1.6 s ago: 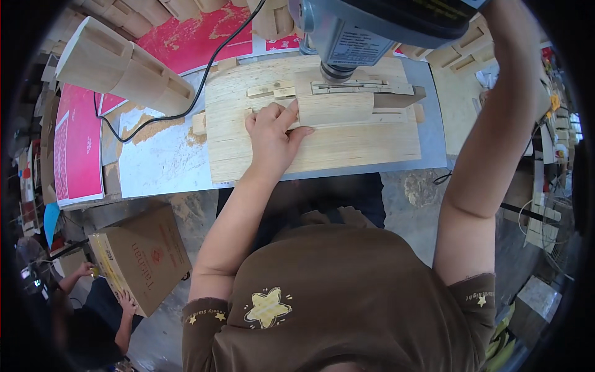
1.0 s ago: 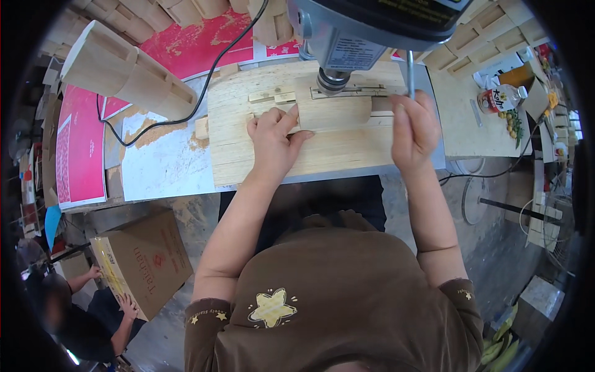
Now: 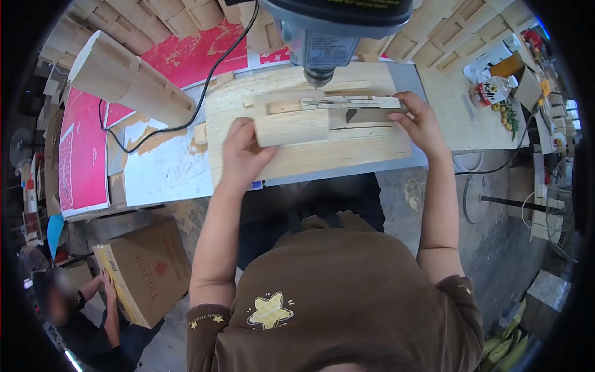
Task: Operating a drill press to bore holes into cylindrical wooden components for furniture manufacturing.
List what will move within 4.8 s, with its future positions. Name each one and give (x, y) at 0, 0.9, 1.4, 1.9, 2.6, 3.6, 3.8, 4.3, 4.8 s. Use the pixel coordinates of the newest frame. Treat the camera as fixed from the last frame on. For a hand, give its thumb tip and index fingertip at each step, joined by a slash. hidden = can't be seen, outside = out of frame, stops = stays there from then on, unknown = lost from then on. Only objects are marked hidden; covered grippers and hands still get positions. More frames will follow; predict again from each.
slotted wooden cylinder: (292, 121) (300, 138) (320, 119) (302, 107) (300, 109) (322, 104) (325, 104) stops
wooden drilling jig with slotted guide: (353, 113) (346, 132) (366, 117) (344, 103) (343, 105) (363, 102) (367, 102) (367, 100) (376, 98)
drill press feed lever with red knob: hidden hidden hidden hidden (408, 59) (417, 39) (403, 68) (430, 28) hidden
left hand: (276, 143)/(270, 126) (276, 138)/(272, 147) (309, 162)/(288, 123) (280, 143)/(270, 115) (276, 142)/(267, 117) (301, 137)/(292, 111) (301, 138)/(293, 111) (305, 138)/(293, 112) (319, 133)/(299, 112)
right hand: (392, 116)/(393, 99) (377, 131)/(374, 113) (390, 118)/(390, 99) (373, 103)/(370, 80) (418, 84)/(413, 78) (444, 31)/(434, 37) (404, 97)/(396, 90) (441, 5)/(425, 6) (394, 101)/(391, 82)

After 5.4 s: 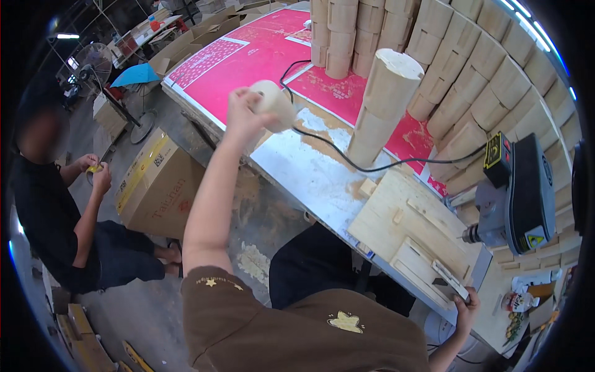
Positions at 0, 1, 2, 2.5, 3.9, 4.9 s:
slotted wooden cylinder: (272, 105) (249, 73) stops
slotted wooden cylinder: (393, 84) (393, 84) (404, 240) (425, 255) (426, 231) (434, 240)
wooden drilling jig with slotted guide: (437, 279) (438, 286) (440, 266) (440, 272) (446, 250) (454, 257)
left hand: (275, 118)/(260, 99) (382, 116)/(343, 66) (408, 231)/(408, 218) (424, 244)/(428, 221) (398, 239)/(409, 222) (404, 245)/(419, 229)
right hand: (455, 300)/(461, 294) (450, 306)/(456, 299) (456, 284)/(463, 273) (449, 281)/(455, 271) (549, 224)/(543, 220) (549, 208)/(544, 211)

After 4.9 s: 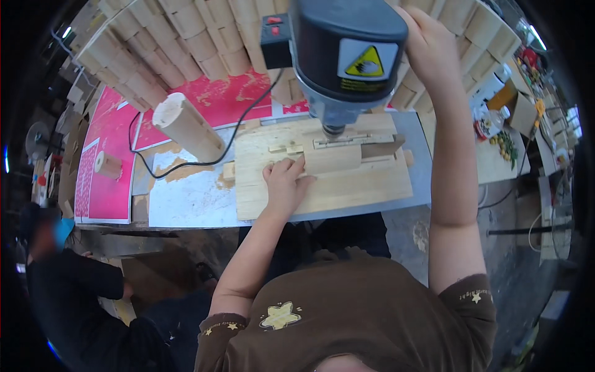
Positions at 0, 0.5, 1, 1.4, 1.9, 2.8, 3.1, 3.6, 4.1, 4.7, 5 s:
slotted wooden cylinder: (332, 153) (335, 149) (332, 155) (334, 153) (295, 164) (326, 163) (325, 150) (316, 154) (315, 154) (325, 152) (336, 150)
wooden drilling jig with slotted guide: (366, 150) (370, 146) (364, 151) (367, 148) (352, 157) (363, 164) (360, 148) (351, 151) (350, 151) (360, 150) (371, 149)
drill press feed lever with red knob: hidden (396, 110) (384, 113) (389, 37) (401, 30) hidden hidden hidden (407, 107) (424, 62) (412, 82)
left hand: (309, 182)/(306, 159) (313, 177)/(309, 156) (312, 179)/(307, 160) (324, 173)/(314, 159) (279, 187)/(268, 177) (312, 192)/(296, 170) (312, 189)/(296, 158) (299, 183)/(290, 160) (298, 183)/(291, 158) (306, 181)/(299, 156) (317, 179)/(309, 155)
right hand: (399, 16)/(401, 26) (398, 133)/(396, 135) (394, 128)/(396, 129) (390, 38)/(390, 29) (372, 158)/(374, 140) (377, 165)/(379, 145) (370, 152)/(371, 130) (432, 19)/(424, 14) (407, 133)/(401, 128) (418, 40)/(409, 44) (405, 26)/(400, 31)

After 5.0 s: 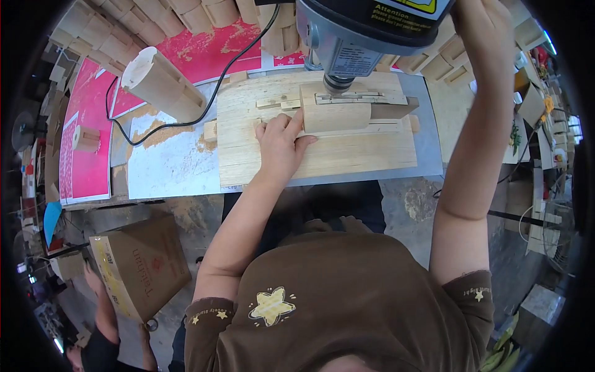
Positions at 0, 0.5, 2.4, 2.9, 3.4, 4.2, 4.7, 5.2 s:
slotted wooden cylinder: (336, 108) (335, 106) (275, 149) (325, 137) (316, 109) (317, 110) (314, 109) (336, 109)
wooden drilling jig with slotted guide: (377, 110) (374, 105) (353, 141) (367, 136) (357, 109) (358, 111) (356, 110) (375, 109)
drill press feed lever with red knob: (430, 45) (406, 71) hidden hidden hidden (449, 62) (407, 77) (414, 72)
left hand: (312, 140)/(304, 111) (314, 138)/(305, 110) (253, 137)/(254, 154) (306, 159)/(288, 136) (296, 141)/(285, 115) (290, 143)/(285, 117) (292, 143)/(286, 117) (314, 139)/(309, 113)
right hand: outside (395, 106)/(390, 94) (388, 137)/(389, 121) (386, 137)/(387, 118) (374, 113)/(375, 88) (455, 52)/(449, 50) (395, 106)/(394, 97) outside

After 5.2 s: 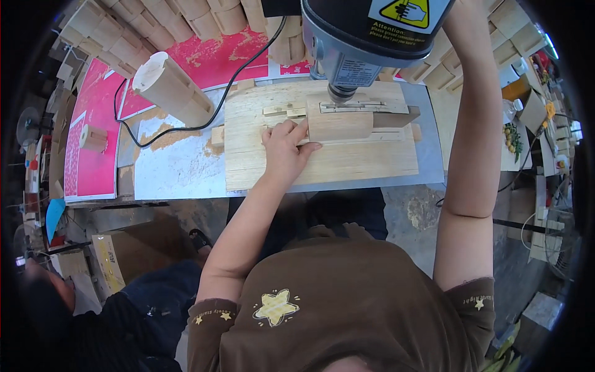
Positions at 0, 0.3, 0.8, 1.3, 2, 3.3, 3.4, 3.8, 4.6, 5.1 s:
slotted wooden cylinder: (340, 118) (339, 118) (340, 117) (341, 117) (167, 177) (75, 131) stops
slotted wooden cylinder: (160, 79) (160, 79) (160, 79) (160, 79) (160, 79) (160, 79) (160, 79) (160, 79) (162, 80) (269, 164)
wooden drilling jig with slotted guide: (378, 118) (377, 119) (379, 119) (380, 119) (359, 158) (378, 167) (377, 169) (374, 172) (352, 158) (352, 144)
left hand: (318, 147)/(314, 121) (314, 148)/(311, 122) (317, 148)/(312, 120) (326, 144)/(315, 122) (167, 185)/(154, 172) (85, 127)/(74, 142) (87, 126)/(76, 140) (86, 127)/(76, 141) (195, 85)/(149, 83) (252, 181)/(263, 133)
right hand: outside (431, 96)/(423, 93) (430, 102)/(424, 95) (417, 43)/(416, 30) (397, 159)/(396, 146) (409, 171)/(411, 158) (407, 172)/(410, 160) (407, 174)/(410, 161) (390, 164)/(393, 152) (389, 141)/(390, 126)

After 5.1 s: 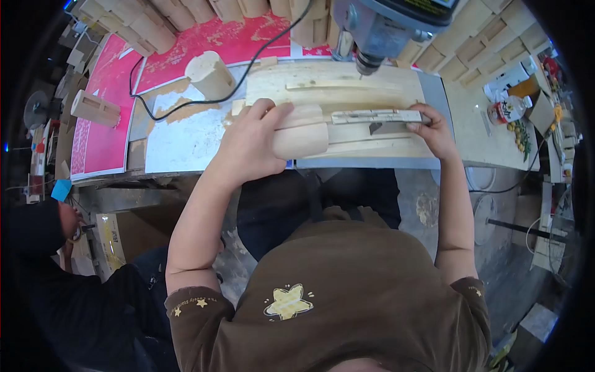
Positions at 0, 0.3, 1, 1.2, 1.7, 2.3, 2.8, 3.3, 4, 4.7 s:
slotted wooden cylinder: (297, 132) (329, 135) (358, 114) (350, 97) (340, 99) (342, 100) (341, 99) (365, 99) stops
wooden drilling jig with slotted guide: (372, 127) (375, 132) (395, 118) (387, 104) (378, 104) (379, 104) (378, 104) (401, 105) stops
drill press feed lever with red knob: hidden hidden hidden hidden hidden (459, 56) (427, 73) (426, 73) (425, 73) hidden
left hand: (275, 152)/(291, 105) (309, 159)/(322, 110) (334, 148)/(326, 116) (327, 129)/(322, 100) (317, 130)/(317, 105) (315, 128)/(316, 101) (315, 128)/(314, 105) (336, 127)/(334, 101) (336, 128)/(335, 101) (346, 126)/(336, 106)
right hand: (408, 127)/(408, 112) (408, 128)/(406, 115) (407, 120)/(415, 101) (402, 108)/(409, 90) (449, 46)/(449, 29) (473, 52)/(466, 48) (415, 101)/(415, 92) outside (414, 100)/(412, 94) (422, 73)/(422, 60)

